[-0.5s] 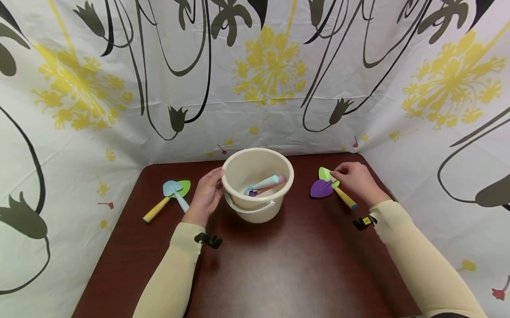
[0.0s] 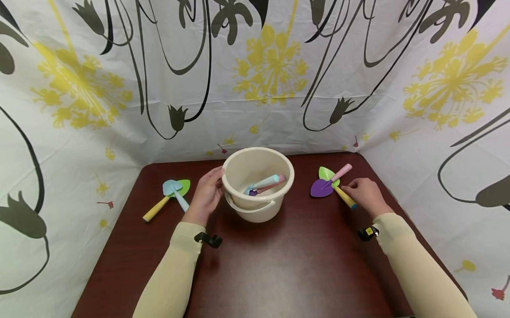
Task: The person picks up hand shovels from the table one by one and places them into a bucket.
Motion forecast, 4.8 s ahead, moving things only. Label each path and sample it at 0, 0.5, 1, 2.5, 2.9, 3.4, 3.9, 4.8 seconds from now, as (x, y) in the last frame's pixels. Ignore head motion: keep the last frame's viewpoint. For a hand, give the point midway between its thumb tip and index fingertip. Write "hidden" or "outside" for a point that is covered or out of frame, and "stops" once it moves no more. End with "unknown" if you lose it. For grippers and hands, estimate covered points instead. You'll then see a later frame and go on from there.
right hand: (350, 190) (352, 200) (352, 201) (358, 192) (361, 192) (365, 188) (367, 183) (371, 172)

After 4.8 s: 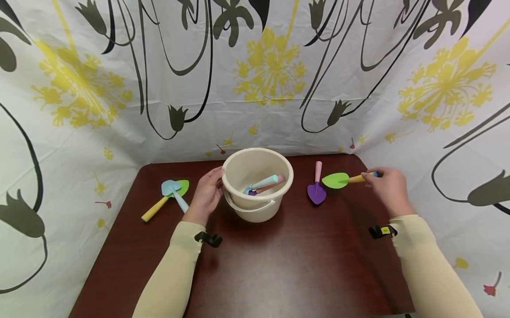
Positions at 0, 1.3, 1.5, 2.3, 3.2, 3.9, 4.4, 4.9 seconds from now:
green shovel with yellow handle: (348, 180) (334, 156) (329, 152) (305, 149) (282, 157) (271, 163) (267, 168) (265, 174)
right hand: (368, 173) (360, 147) (357, 144) (330, 139) (300, 146) (286, 153) (279, 158) (274, 164)

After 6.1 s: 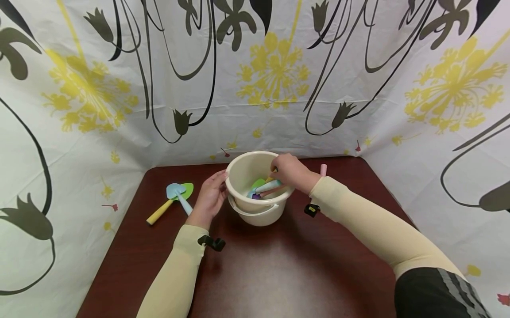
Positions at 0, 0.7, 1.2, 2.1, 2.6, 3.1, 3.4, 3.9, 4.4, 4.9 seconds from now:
right hand: (275, 175) (277, 178) (281, 173) (313, 156) (329, 165) (334, 170) (331, 170) (328, 170) stops

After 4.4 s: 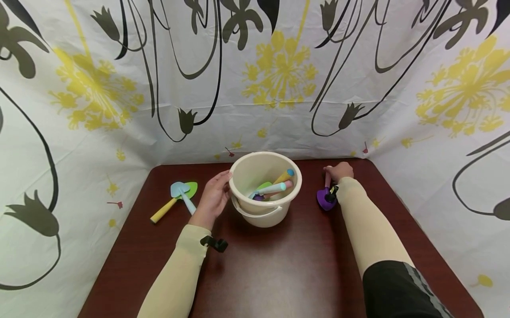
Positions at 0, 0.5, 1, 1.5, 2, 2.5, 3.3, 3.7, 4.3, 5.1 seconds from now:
purple shovel with pink handle: (327, 187) (325, 187) (327, 187) (329, 188) (330, 189) (334, 188) (336, 189) (327, 182) (324, 165) (313, 154)
right hand: (333, 172) (333, 171) (336, 168) (333, 168) (337, 161) (342, 156) (343, 148) (340, 143) (343, 130) (329, 121)

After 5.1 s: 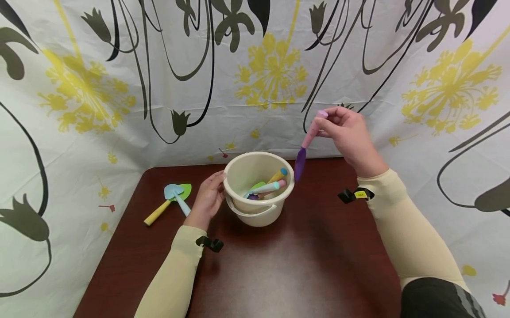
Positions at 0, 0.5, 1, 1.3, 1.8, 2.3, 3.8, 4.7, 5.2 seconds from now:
purple shovel with pink handle: (304, 148) (297, 146) (287, 145) (277, 146) (267, 151) (261, 158) (260, 173) (259, 179) (257, 181)
right hand: (319, 120) (309, 115) (298, 115) (290, 118) (277, 126) (270, 135) (275, 156) (278, 172) (275, 174)

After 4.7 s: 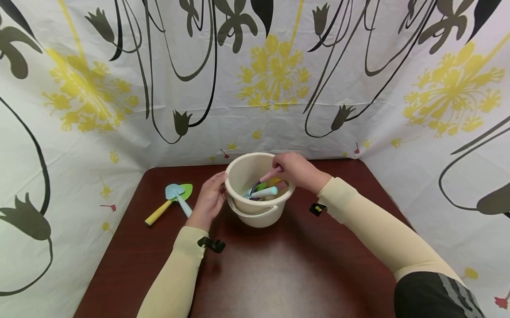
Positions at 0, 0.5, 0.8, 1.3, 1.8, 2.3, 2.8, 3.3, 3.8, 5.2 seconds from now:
left hand: (233, 172) (233, 172) (233, 172) (233, 172) (233, 172) (234, 172) (233, 172) (233, 172) (233, 172) (196, 205)
right hand: (280, 173) (277, 175) (277, 174) (277, 176) (289, 156) (294, 164) stops

